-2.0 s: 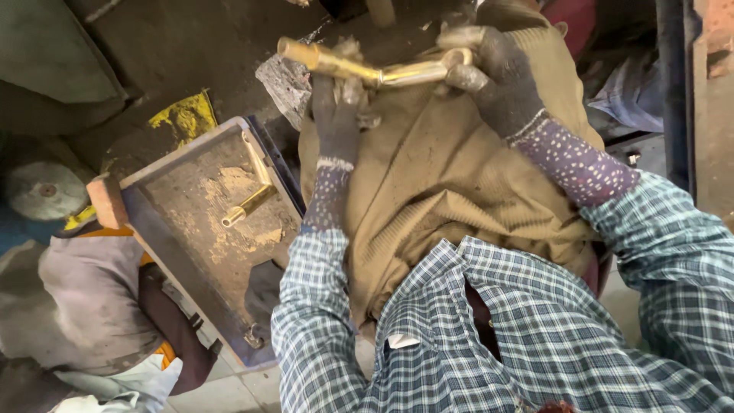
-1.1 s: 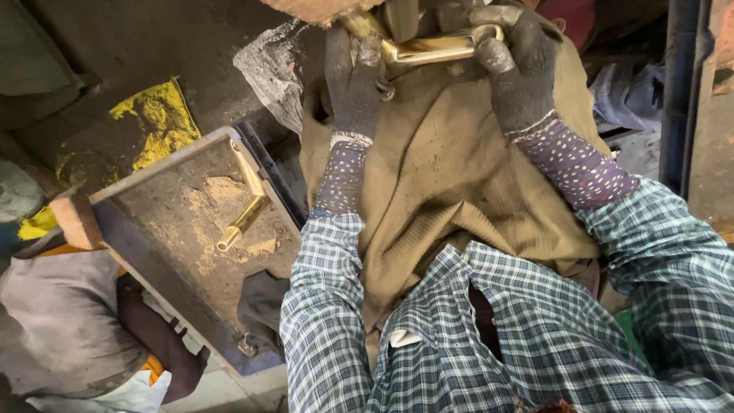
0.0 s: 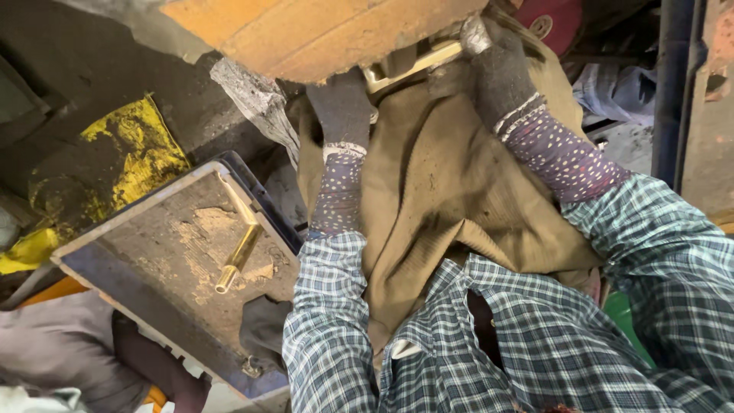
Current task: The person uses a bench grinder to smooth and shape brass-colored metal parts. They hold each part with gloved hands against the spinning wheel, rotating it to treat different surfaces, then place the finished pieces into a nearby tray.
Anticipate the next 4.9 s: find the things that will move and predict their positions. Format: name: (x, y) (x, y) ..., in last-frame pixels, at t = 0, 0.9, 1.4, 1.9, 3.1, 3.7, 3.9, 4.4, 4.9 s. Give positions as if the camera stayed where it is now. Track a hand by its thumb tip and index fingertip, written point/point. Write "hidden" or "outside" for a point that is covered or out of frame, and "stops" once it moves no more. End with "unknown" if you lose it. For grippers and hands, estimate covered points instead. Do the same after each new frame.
L-shaped brass handle: (388, 80) (356, 202) (402, 330) (413, 346) (364, 224) (345, 141) (345, 135) (344, 124) (343, 126)
left hand: (359, 84)/(351, 64) (341, 190)/(323, 155) (401, 378)/(399, 370) (413, 401)/(424, 412) (341, 218)/(290, 178) (315, 91)/(300, 83) (320, 82)/(303, 76) (312, 78)/(282, 58) (312, 77)/(293, 61)
right hand: (475, 52)/(467, 23) (450, 186)/(431, 168) (466, 376)/(434, 306) (458, 386)/(445, 322) (461, 224)/(448, 194) (426, 74)/(400, 82) (426, 68)/(402, 78) (427, 63)/(405, 75) (431, 62)/(410, 76)

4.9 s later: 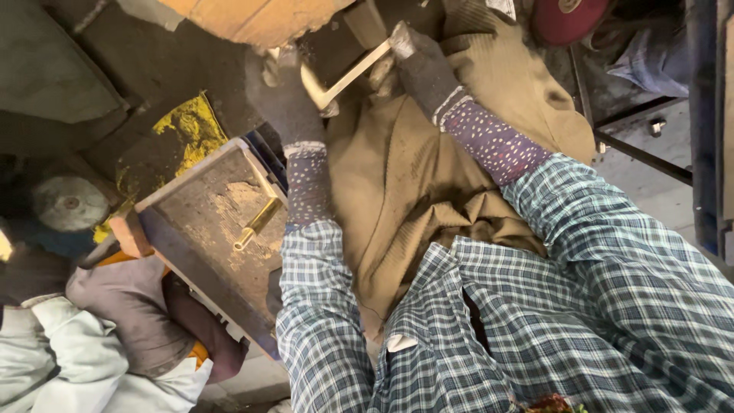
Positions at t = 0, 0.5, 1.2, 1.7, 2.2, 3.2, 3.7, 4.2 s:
L-shaped brass handle: (325, 99) (326, 89) (361, 199) (367, 316) (366, 304) (323, 110) (333, 160) (392, 182)
left hand: (291, 52)/(273, 39) (285, 50)/(279, 39) (352, 208)/(310, 187) (384, 347)/(361, 344) (379, 350)/(372, 344) (291, 71)/(256, 61) (319, 124)/(291, 106) (404, 191)/(374, 188)
right hand: (402, 23)/(387, 42) (400, 23)/(387, 46) (441, 128)/(406, 118) (499, 242)/(405, 193) (506, 224)/(418, 183) (398, 34)/(381, 59) (384, 60)/(376, 92) (396, 231)/(404, 140)

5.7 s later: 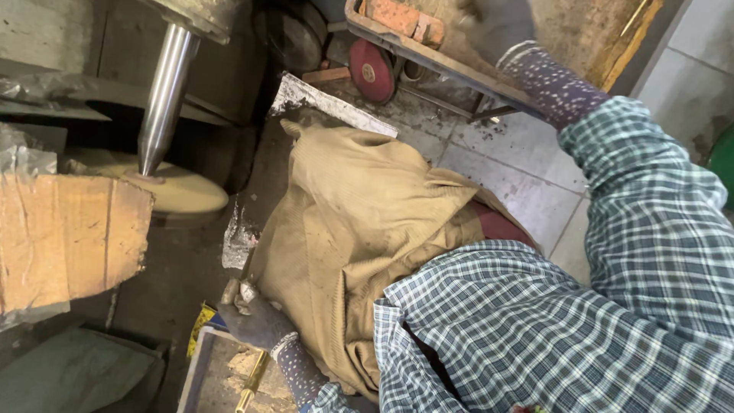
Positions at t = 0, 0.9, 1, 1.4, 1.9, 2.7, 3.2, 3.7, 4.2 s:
small orange polishing compound block: (428, 31) (401, 43) (361, 90) (245, 227) (237, 206) (226, 204) (223, 199) (231, 197) (234, 196)
left hand: (245, 283)/(235, 290) (268, 272)/(266, 268) (290, 255)/(288, 247) (286, 226)/(278, 211) (288, 189)/(294, 178) (273, 201)/(271, 190) (267, 205)/(267, 197) (268, 201)/(274, 189) (278, 192)/(286, 179)
right hand: (467, 22)/(463, 3) (427, 49)/(431, 28) (390, 106)/(382, 73) (274, 206)/(260, 177) (264, 191)/(259, 181) (258, 188)/(255, 178) (256, 188)/(257, 175) (263, 184)/(259, 166) (264, 188)/(270, 173)

